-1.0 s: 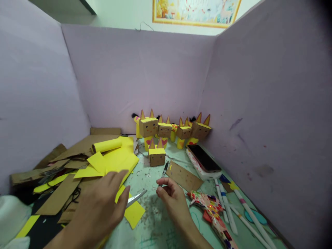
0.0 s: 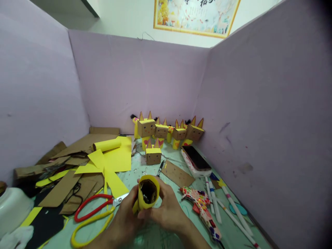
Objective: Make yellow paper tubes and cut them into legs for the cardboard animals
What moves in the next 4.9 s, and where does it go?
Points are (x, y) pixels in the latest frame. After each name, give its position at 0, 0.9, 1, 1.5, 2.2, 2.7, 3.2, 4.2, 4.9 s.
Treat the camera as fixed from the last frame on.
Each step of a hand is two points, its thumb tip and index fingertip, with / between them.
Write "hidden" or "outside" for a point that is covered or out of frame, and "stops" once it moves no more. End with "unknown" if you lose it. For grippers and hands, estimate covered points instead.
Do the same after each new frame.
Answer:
long yellow paper tube: (147, 194) (148, 201) (149, 199) (146, 194) (148, 191) (141, 206) (151, 181) (140, 197) (128, 139)
left hand: (147, 208)/(147, 190) (155, 209)/(152, 198) (157, 210)/(154, 197) (155, 203)/(151, 193) (156, 206)/(153, 192) (143, 195)/(141, 196) (135, 185)/(134, 180) (135, 184)/(142, 194) (134, 143)/(130, 136)
right hand: (138, 214)/(140, 181) (147, 187)/(147, 183) (148, 185)/(148, 182) (144, 187)/(145, 186) (146, 186)/(146, 186) (134, 210)/(132, 194) (148, 190)/(154, 180) (149, 225)/(136, 199) (141, 135)/(145, 128)

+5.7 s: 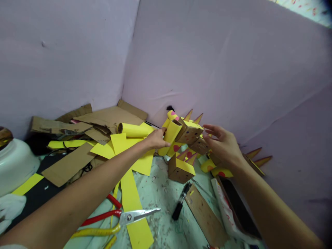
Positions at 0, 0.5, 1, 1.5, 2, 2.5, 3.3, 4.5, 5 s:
long yellow paper tube: (170, 137) (167, 132) (170, 137) (169, 137) (169, 138) (169, 138) (181, 168) outside outside
left hand: (171, 138)/(170, 133) (168, 140)/(166, 130) (171, 139)/(169, 135) (169, 142)/(168, 137) (170, 146)/(168, 137) (170, 146)/(168, 137) (190, 173)/(181, 169) (163, 248)/outside (101, 237)/(121, 218)

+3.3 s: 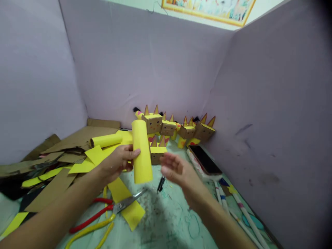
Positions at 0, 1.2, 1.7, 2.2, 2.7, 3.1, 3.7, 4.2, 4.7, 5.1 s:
long yellow paper tube: (142, 151) (143, 234) (166, 222) (156, 229) (154, 225) (151, 220) (160, 208) (173, 194) (184, 177) (148, 179)
short yellow paper tube: (106, 140) (106, 140) (106, 140) (106, 140) (106, 140) (106, 140) (113, 140) (124, 156) (155, 208) (158, 206)
left hand: (144, 151)/(145, 153) (139, 206)/(140, 220) (99, 230)/(114, 211) outside/(152, 233) outside/(158, 236) outside/(160, 231) (117, 138)/(115, 135) (130, 166)/(129, 152) (163, 238)/(160, 206) (157, 237)/(158, 200)
right hand: (161, 167)/(162, 154) outside/(143, 214) (173, 217)/(155, 209) (159, 211)/(151, 200) (161, 203)/(155, 194) (151, 233)/(146, 208) (160, 213)/(155, 196) (172, 201)/(167, 184) (184, 193)/(183, 160) (159, 207)/(153, 172)

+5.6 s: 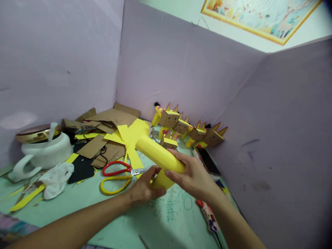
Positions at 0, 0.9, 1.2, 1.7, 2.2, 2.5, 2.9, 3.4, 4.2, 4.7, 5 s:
long yellow paper tube: (160, 154) (161, 152) (162, 153) (146, 142) (146, 146) (146, 150) (154, 169) (155, 173) (160, 174) (156, 177) (157, 178)
short yellow paper tube: (163, 181) (166, 182) (166, 183) (170, 181) (175, 182) (178, 177) (171, 183) (169, 184) (174, 184) (168, 188) (168, 189)
left hand: (165, 192)/(165, 172) (160, 150)/(155, 136) (161, 152)/(156, 138) (144, 140)/(142, 128) (144, 141)/(142, 133) (144, 142)/(143, 136) (162, 158)/(160, 161) (165, 161)/(162, 164) (165, 170)/(164, 157) (166, 166)/(163, 168) (167, 166)/(163, 168)
right hand: (168, 171)/(164, 151) (166, 187)/(172, 157) (165, 178)/(168, 163) (169, 180)/(173, 164) (181, 174)/(176, 165) (186, 173)/(184, 162) (182, 165)/(168, 167) (177, 166)/(166, 165) (178, 176)/(177, 162) (174, 168)/(166, 168) (174, 169)/(166, 168)

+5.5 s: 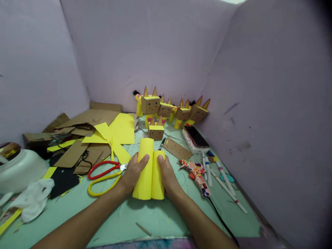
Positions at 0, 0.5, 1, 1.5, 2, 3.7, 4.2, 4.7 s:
long yellow paper tube: (144, 169) (144, 168) (143, 168) (122, 157) (120, 165) (153, 176) (157, 179) (156, 180)
short yellow paper tube: (158, 175) (158, 175) (158, 174) (159, 149) (135, 123) (144, 126) stops
left hand: (151, 154)/(150, 155) (151, 154)/(150, 156) (150, 154)/(150, 155) (130, 144)/(130, 147) (121, 149)/(125, 152) (155, 159)/(156, 160) (157, 176)/(155, 163) (155, 182)/(155, 167)
right hand: (160, 156)/(155, 156) (160, 156)/(155, 156) (159, 155)/(155, 155) (152, 148)/(157, 136) (129, 118)/(134, 109) unknown

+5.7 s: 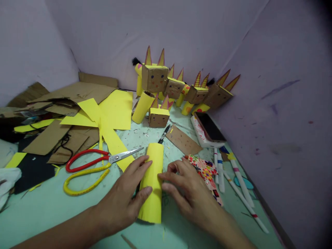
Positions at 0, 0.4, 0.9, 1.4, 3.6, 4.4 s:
white marker with orange band: (237, 191) (237, 191) (237, 191) (237, 191) (266, 222) (161, 178)
right hand: (162, 188)/(158, 181) (161, 172)/(160, 176) (156, 172)/(160, 145) (156, 173)/(161, 143) (251, 215)/(247, 221) (160, 174)/(160, 174)

